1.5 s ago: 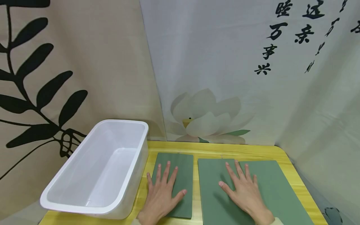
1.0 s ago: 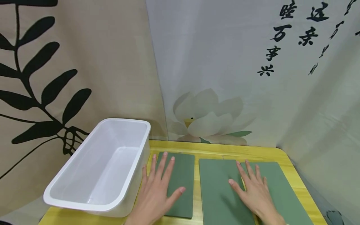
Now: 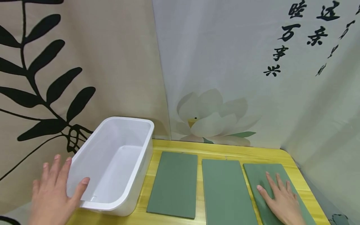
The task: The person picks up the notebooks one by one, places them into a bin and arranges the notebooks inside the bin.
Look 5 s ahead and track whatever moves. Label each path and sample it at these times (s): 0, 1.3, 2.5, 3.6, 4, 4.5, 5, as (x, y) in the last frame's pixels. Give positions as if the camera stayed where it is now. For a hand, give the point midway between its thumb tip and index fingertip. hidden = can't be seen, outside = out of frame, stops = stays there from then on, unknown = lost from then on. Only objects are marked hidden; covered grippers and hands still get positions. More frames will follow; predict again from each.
green notebook: (277, 193) (277, 193) (275, 191) (283, 188) (287, 187) (255, 179) (214, 177)
right hand: (259, 178) (283, 187) (284, 187) unknown

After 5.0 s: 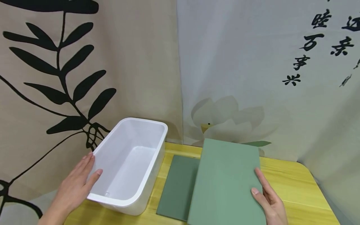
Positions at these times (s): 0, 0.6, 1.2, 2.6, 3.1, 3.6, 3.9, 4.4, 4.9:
green notebook: (228, 183) (194, 174) (159, 165) (123, 160) (123, 160) (131, 175) stops
right hand: (251, 177) (216, 161) (182, 153) (135, 149) (134, 149) (136, 149) (157, 156) (208, 171) (244, 190)

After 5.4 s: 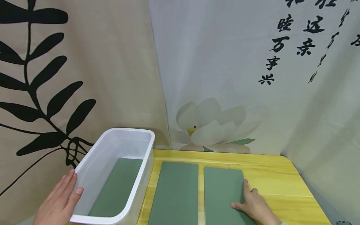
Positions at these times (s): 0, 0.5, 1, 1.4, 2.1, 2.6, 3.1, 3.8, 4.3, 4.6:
green notebook: (226, 198) (226, 196) (226, 196) (228, 197) (232, 197) (234, 196) (234, 196) (226, 190) (209, 184) (198, 182)
right hand: (234, 191) (231, 190) (232, 190) (235, 190) (240, 186) (242, 183) (242, 182) (239, 173) (226, 164) (218, 160)

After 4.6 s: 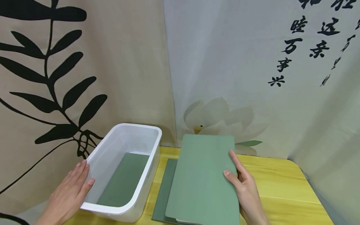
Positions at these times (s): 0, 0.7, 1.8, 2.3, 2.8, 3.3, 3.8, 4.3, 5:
green notebook: (205, 177) (175, 168) (142, 163) (135, 162) (123, 165) (119, 167) (117, 168) (117, 174) (124, 179)
right hand: (224, 159) (199, 149) (166, 147) (157, 145) (142, 145) (133, 149) (129, 150) (120, 154) (140, 153)

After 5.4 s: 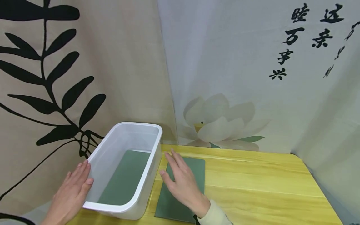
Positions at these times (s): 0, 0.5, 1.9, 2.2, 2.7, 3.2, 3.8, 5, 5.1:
right hand: (160, 161) (180, 169) (188, 189) (188, 178) (188, 181) (189, 180) (191, 178) (190, 173) (190, 172)

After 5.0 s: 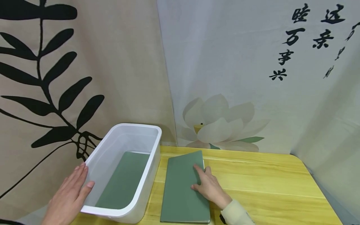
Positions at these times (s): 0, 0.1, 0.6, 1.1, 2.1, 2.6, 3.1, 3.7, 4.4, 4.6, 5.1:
green notebook: (186, 186) (185, 186) (186, 188) (190, 190) (185, 174) (173, 169) (159, 165) (141, 162) (127, 165) (126, 165) (120, 167)
right hand: (189, 175) (190, 174) (193, 174) (197, 174) (205, 158) (195, 152) (181, 149) (162, 146) (145, 146) (142, 146) (135, 148)

